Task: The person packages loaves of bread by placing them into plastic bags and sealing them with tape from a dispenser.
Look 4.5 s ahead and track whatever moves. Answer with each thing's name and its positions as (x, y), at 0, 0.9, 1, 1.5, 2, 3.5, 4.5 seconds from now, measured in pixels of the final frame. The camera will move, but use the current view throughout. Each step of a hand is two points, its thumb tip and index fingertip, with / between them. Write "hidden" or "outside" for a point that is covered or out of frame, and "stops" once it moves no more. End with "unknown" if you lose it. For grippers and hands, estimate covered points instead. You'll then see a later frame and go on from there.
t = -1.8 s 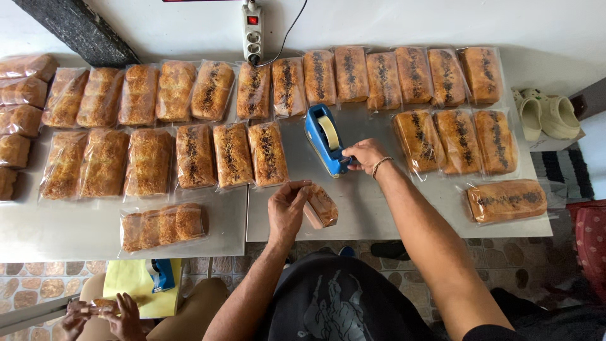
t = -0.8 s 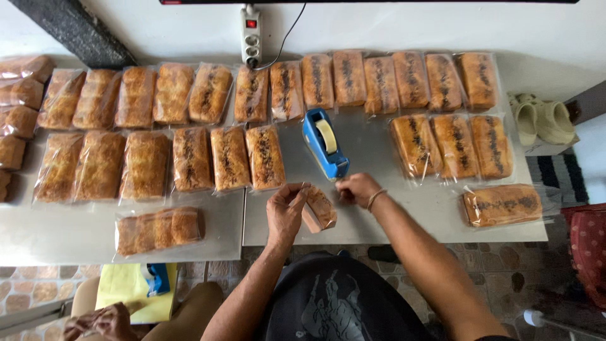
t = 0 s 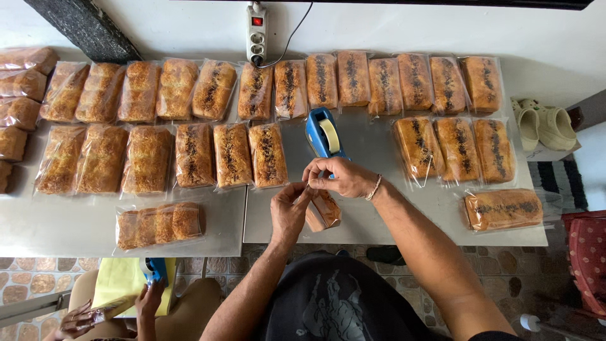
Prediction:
bagged bread loaf with dark sprinkles: (322, 209) (321, 209) (321, 208) (321, 208) (320, 208) (306, 207) (293, 216)
left hand: (314, 189)/(313, 186) (314, 189)/(316, 186) (316, 189)/(317, 187) (312, 188)/(301, 183) (313, 188)/(310, 184) (277, 186)/(287, 173) (293, 220)/(282, 195)
right hand: (308, 185)/(314, 187) (305, 185)/(309, 179) (306, 184)/(310, 170) (313, 182)/(311, 182) (323, 172)/(323, 181) (310, 238)/(316, 191) (331, 180)/(354, 156)

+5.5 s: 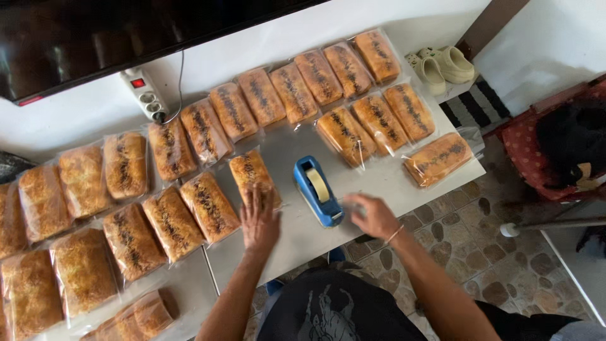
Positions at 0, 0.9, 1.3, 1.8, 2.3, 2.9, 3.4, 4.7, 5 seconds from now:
bagged bread loaf with dark sprinkles: (254, 181) (257, 182) (251, 184) (243, 193) stops
blue tape dispenser: (317, 191) (340, 174) (348, 169) stops
bagged bread loaf with dark sprinkles: (346, 136) (384, 136) (364, 162) (309, 212) (285, 227) (284, 232) (281, 237) (282, 246) (275, 251)
left hand: (284, 216)/(270, 187) (364, 208)/(317, 175) (288, 189)/(271, 170) (290, 192)/(290, 186) (272, 233)/(260, 215) (256, 237)/(254, 235) (252, 236)/(252, 237) (274, 243)/(273, 242) (268, 254)/(258, 244)
right hand: (347, 217)/(339, 202) (420, 118)/(407, 110) (402, 132)/(388, 129) (317, 207)/(301, 204) (317, 197)/(306, 195) (319, 209)/(315, 209) (303, 220)/(301, 217) (283, 237)/(287, 236) (281, 243)/(285, 243)

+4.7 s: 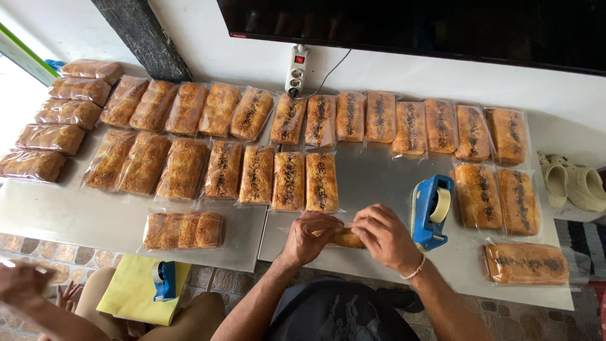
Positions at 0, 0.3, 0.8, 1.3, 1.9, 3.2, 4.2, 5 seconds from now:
bagged bread loaf with dark sprinkles: (345, 236) (340, 234) (335, 235) (329, 229) (328, 232) (328, 233) (332, 235) (346, 244)
left hand: (341, 228)/(342, 227) (333, 233)/(331, 219) (305, 246)/(302, 204) (305, 222)/(306, 218) (312, 221)/(311, 220) (305, 232)/(303, 225) (305, 226)/(305, 222) (317, 228)/(314, 225)
right hand: (353, 228)/(355, 229) (356, 228)/(356, 231) (357, 231)/(355, 226) (359, 221)/(356, 220) (347, 229)/(350, 228) (354, 234)/(357, 234) (358, 235)/(361, 235) (374, 250)/(380, 252)

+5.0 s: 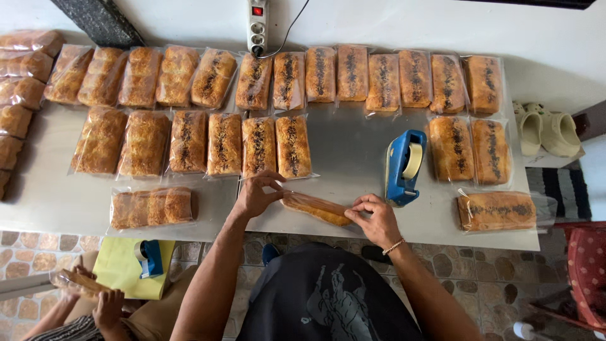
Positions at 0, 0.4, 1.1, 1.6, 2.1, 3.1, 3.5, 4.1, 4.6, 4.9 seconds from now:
left hand: (287, 195)/(283, 192) (288, 189)/(285, 188) (307, 194)/(300, 192) (352, 214)/(301, 186) (357, 217)/(301, 184) (357, 216)/(301, 184) (358, 214)/(300, 183) (355, 216)/(298, 183) stops
right hand: (345, 211)/(352, 212) (348, 209)/(354, 211) (348, 213)/(354, 216) (349, 213)/(353, 216) (386, 206)/(405, 206) (424, 177)/(430, 176) (417, 181)/(419, 184) (313, 182)/(316, 183) (304, 185)/(305, 183) (303, 188)/(303, 184)

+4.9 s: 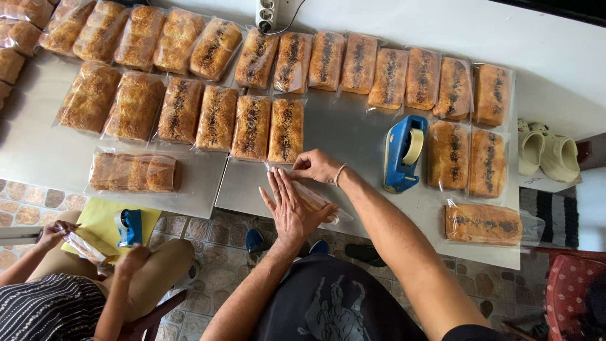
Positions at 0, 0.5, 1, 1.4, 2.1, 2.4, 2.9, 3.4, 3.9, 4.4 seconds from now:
left hand: (337, 210)/(281, 170) (338, 210)/(285, 170) (336, 211)/(286, 171) (340, 211)/(287, 169) (342, 209)/(289, 167) (342, 208)/(288, 168) (340, 211)/(286, 169) (339, 209)/(286, 169) (342, 210)/(287, 167) (319, 208)/(287, 166)
right hand: (290, 176)/(291, 172) (293, 174)/(290, 169) (302, 177)/(297, 176) (404, 168)/(405, 171) (414, 183)/(417, 175) (402, 187)/(401, 190) (329, 189)/(333, 191) (320, 193)/(325, 194) (339, 207)/(340, 199) (318, 200)/(323, 200)

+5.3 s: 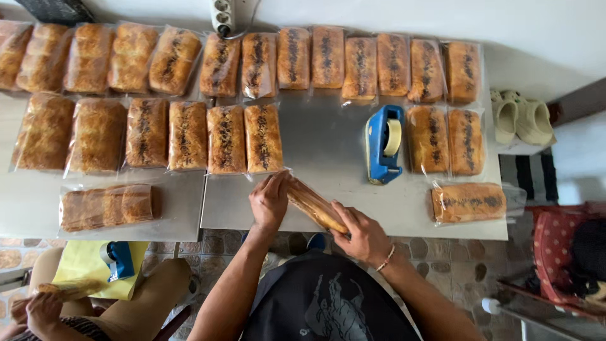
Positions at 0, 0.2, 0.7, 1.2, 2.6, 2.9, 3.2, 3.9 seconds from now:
bagged bread loaf with dark sprinkles: (313, 204) (324, 204) (327, 206) (343, 210) (343, 182) stops
left hand: (287, 176)/(287, 174) (292, 175)/(279, 157) (304, 176)/(303, 173) (322, 181)/(318, 163) (332, 179)/(337, 166) stops
right hand: (330, 234)/(328, 204) (342, 233)/(342, 204) (340, 234)/(344, 208) (349, 218)/(353, 199) (377, 181)/(367, 169) (361, 178)/(363, 162) (355, 184)/(362, 161) (352, 185)/(365, 161)

